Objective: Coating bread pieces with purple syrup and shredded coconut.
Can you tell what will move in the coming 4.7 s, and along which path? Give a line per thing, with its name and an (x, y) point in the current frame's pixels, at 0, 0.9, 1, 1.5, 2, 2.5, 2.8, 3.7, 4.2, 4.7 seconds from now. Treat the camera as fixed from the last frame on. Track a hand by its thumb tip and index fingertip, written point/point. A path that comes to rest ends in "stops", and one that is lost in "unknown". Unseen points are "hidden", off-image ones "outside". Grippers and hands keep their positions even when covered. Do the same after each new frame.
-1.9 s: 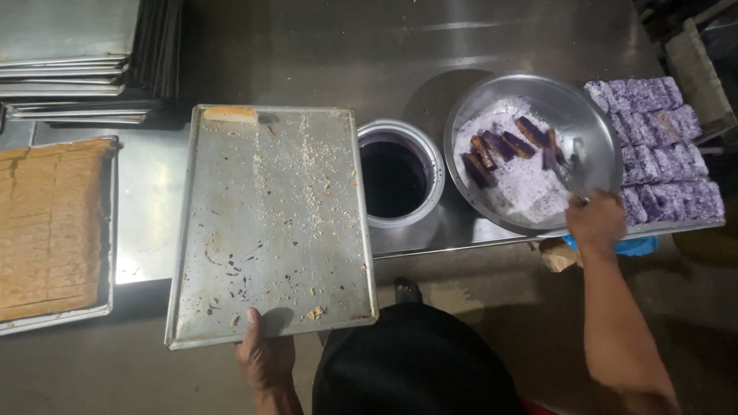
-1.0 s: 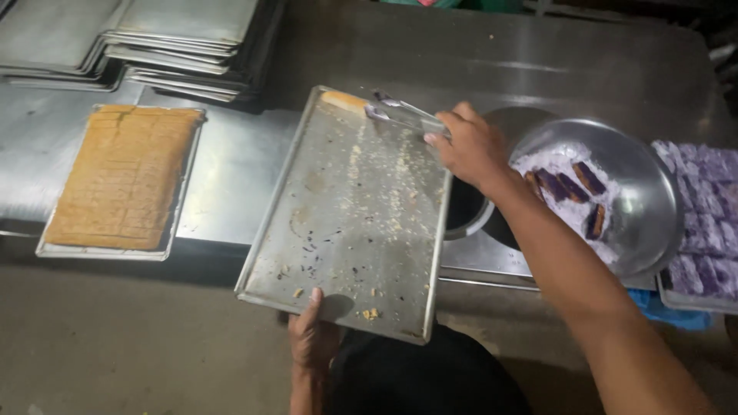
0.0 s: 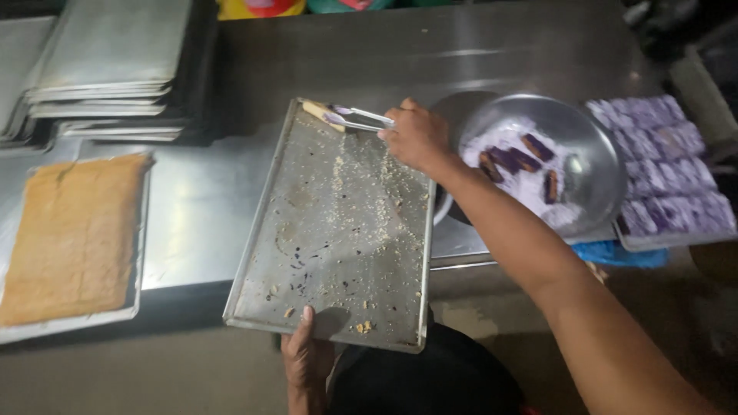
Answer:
empty metal baking tray with crumbs: (338, 221) (364, 220) (361, 219) (293, 234) (270, 243) (278, 241) (281, 238) (283, 237) stops
metal tongs: (360, 119) (409, 121) (408, 120) (460, 171) (431, 191) (423, 194) (422, 194) (421, 197) (422, 192) (428, 186)
oblong bread piece: (323, 115) (380, 106) (380, 103) (436, 148) (411, 179) (409, 187) hidden hidden (395, 177) (403, 161)
left hand: (308, 310)/(299, 285) (324, 301)/(320, 279) (322, 301)/(318, 279) (261, 324)/(274, 314) (243, 335)/(246, 313) (250, 332)/(258, 312) (253, 332)/(263, 313) (253, 328)/(258, 307) (248, 329)/(267, 318) (248, 324)/(271, 317)
right hand: (382, 134)/(388, 123) (425, 141)/(435, 133) (426, 141)/(436, 133) (471, 190)/(481, 179) (441, 205)/(452, 201) (433, 210)/(442, 202) (433, 210)/(442, 204) (432, 211)/(442, 205) (435, 208)/(444, 201) (438, 209)/(449, 195)

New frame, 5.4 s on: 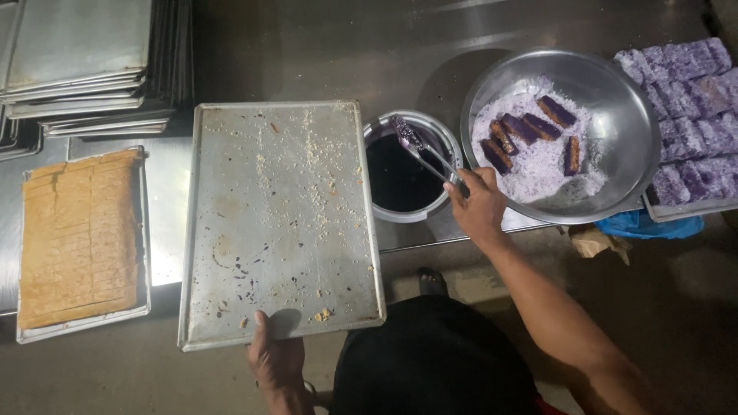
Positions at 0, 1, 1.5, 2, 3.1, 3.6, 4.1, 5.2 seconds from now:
empty metal baking tray with crumbs: (280, 220) (290, 215) (290, 216) (288, 224) (257, 237) (245, 238) (261, 223) (270, 215)
metal tongs: (432, 161) (434, 169) (502, 167) (570, 189) (557, 160) (510, 149) (442, 173) (418, 178)
baking tray of sliced golden bread: (82, 241) (82, 241) (82, 241) (82, 241) (82, 241) (82, 241) (82, 241) (82, 258)
oblong bread piece: (406, 135) (406, 143) (473, 129) (540, 166) (533, 173) stops
left hand: (255, 315)/(263, 293) (262, 309)/(275, 295) (264, 313)/(273, 292) (265, 318)/(278, 297) (249, 325)/(257, 305) (229, 310)/(232, 291) (250, 286)/(264, 291) (106, 335)/(115, 321)
right hand: (445, 184)/(459, 169) (446, 194)/(458, 180) (509, 192)/(521, 180) (578, 214)/(601, 200) (564, 184)/(580, 178) (521, 176)/(534, 166) (455, 196)/(468, 176) (425, 207)/(443, 191)

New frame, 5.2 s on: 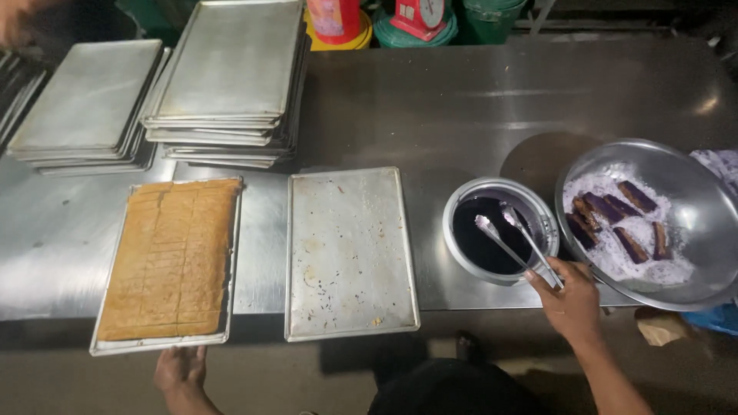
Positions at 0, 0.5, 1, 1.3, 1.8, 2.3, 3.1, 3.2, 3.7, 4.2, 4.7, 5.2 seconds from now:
metal tongs: (521, 243) (501, 242) (495, 233) (500, 235) (507, 241) (482, 259) (436, 316) (436, 315) (442, 310) (442, 306) (447, 309) (452, 302)
baking tray of sliced golden bread: (171, 262) (189, 278) (229, 292) (304, 262) (320, 259) (342, 260) (345, 254) (346, 255) (348, 259) (351, 259) stops
golden bread piece: hidden hidden hidden hidden hidden hidden (400, 300) (400, 300) (400, 300) (400, 300) (406, 302) (409, 288)
left hand: (171, 342)/(179, 328) (216, 344)/(208, 340) (262, 365)/(255, 373) (316, 343)/(315, 339) (331, 332)/(331, 335) (344, 328)/(345, 330) (360, 321)/(364, 322) (362, 322)/(365, 322) (367, 326)/(369, 327) (372, 327)/(374, 330) (375, 331)/(377, 334) (377, 331)/(378, 332)
right hand: (529, 273)/(546, 260) (507, 271)/(526, 256) (506, 261)/(524, 246) (510, 266)/(531, 250) (520, 267)/(537, 249) (500, 283)/(509, 260) (464, 329)/(459, 304) (464, 327)/(459, 301) (470, 318)/(460, 294) (470, 313)/(462, 292) (479, 321)/(475, 301) (481, 314)/(474, 303)

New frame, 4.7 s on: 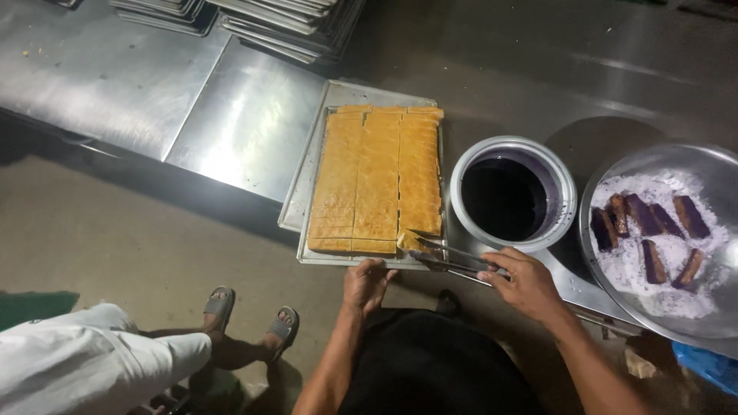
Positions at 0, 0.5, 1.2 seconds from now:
metal tongs: (452, 256) (459, 253) (536, 197)
golden bread piece: (414, 236) (421, 226) (507, 179)
right hand: (480, 276)/(483, 257) (485, 271)/(481, 260) (553, 221)/(565, 209)

